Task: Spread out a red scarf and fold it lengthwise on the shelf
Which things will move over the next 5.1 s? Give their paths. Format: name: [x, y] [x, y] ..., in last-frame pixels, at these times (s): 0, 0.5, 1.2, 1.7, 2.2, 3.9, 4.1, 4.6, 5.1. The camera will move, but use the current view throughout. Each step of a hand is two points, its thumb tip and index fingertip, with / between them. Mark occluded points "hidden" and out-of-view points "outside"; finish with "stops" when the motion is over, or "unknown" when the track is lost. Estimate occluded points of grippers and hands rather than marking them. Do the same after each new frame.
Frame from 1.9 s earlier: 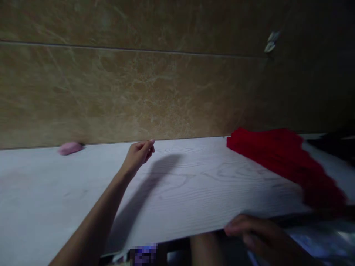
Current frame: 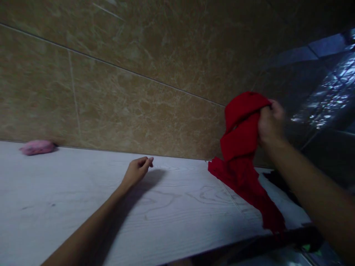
red fringed scarf: [242, 133] [161, 184] [162, 182] [156, 174] [163, 168] [138, 164] stops
red fringed scarf: [250, 188] [250, 188] [250, 188] [250, 188] [250, 188] [250, 188] [250, 188] [250, 188] [275, 174]
left hand: [153, 158]/[150, 169] [150, 165]/[153, 165] [147, 164]/[141, 176] [117, 151]/[114, 158] [119, 148]/[121, 147] unknown
right hand: [258, 105]/[254, 100] [163, 172]/[158, 172] [149, 189]/[145, 177] [169, 174]/[175, 179] [198, 158]/[199, 158] [240, 174]/[237, 175] [241, 174]/[239, 175] [240, 174]/[239, 176] [234, 173]/[237, 178]

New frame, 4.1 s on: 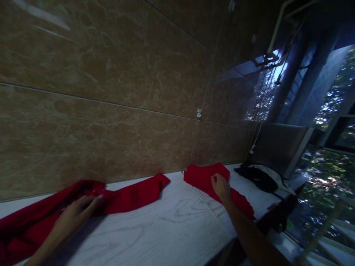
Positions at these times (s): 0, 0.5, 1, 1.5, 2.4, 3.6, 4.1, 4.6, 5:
red fringed scarf: [208, 178] [208, 178] [211, 177] [218, 170] [126, 222] [136, 205] [134, 198] [132, 200] [128, 199]
left hand: [105, 196]/[104, 202] [104, 199]/[102, 202] [103, 199]/[101, 202] [103, 199]/[101, 204] [99, 189]/[100, 200] [57, 188]/[60, 183] [75, 184]/[88, 178] [117, 195]/[109, 210] [123, 207]/[123, 213]
right hand: [213, 177]/[212, 178] [212, 177]/[212, 180] [207, 177]/[211, 181] [231, 159]/[230, 164] [128, 191]/[130, 203] [174, 168]/[172, 178] [172, 169]/[169, 176] stops

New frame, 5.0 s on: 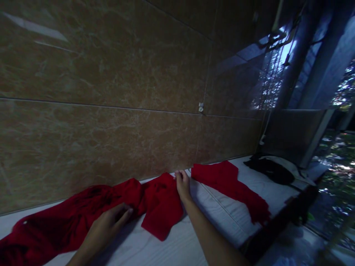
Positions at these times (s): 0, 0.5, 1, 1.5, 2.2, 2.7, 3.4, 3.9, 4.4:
red fringed scarf: [225, 181] [225, 181] [225, 181] [213, 178] [184, 136] [117, 239] [119, 217] [137, 215] [117, 212]
left hand: [131, 210]/[132, 215] [132, 208]/[133, 213] [131, 209]/[132, 213] [130, 210]/[131, 214] [115, 197]/[119, 200] [111, 197]/[116, 198] unknown
right hand: [177, 170]/[175, 173] [214, 170]/[219, 173] [216, 171]/[221, 175] [215, 172]/[220, 174] [205, 83]/[207, 101] [134, 192]/[135, 199] [158, 174]/[163, 188] [166, 168]/[167, 183] [180, 164]/[172, 174]

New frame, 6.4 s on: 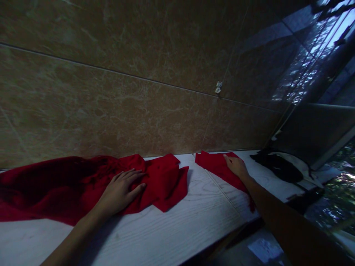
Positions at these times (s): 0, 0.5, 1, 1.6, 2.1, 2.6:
red fringed scarf: [223, 167] hidden hidden [109, 226] [121, 219] [100, 196]
left hand: [144, 185]/[145, 175] [145, 185]/[146, 175] [98, 162]/[110, 162] [123, 174]/[124, 185] [136, 207]/[136, 206] unknown

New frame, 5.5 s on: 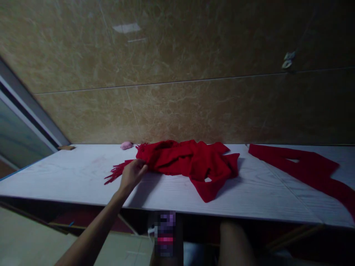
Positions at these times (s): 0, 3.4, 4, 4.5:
red fringed scarf: [183, 161] [174, 168] stops
red fringed scarf: [308, 168] hidden hidden [203, 153]
left hand: [146, 167]/[146, 166] [175, 159]/[172, 156] stops

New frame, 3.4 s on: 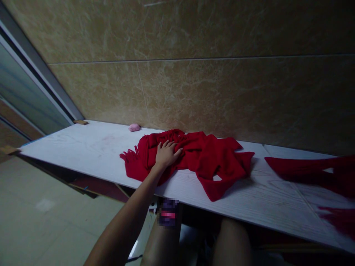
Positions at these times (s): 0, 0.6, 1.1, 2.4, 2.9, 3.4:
red fringed scarf: hidden hidden [209, 147] [204, 134] [188, 143] [192, 141]
left hand: [182, 149]/[178, 144] [181, 149]/[178, 144] [181, 147]/[179, 143] [168, 107]/[171, 104] [145, 141]/[145, 132] [174, 125]/[178, 124]

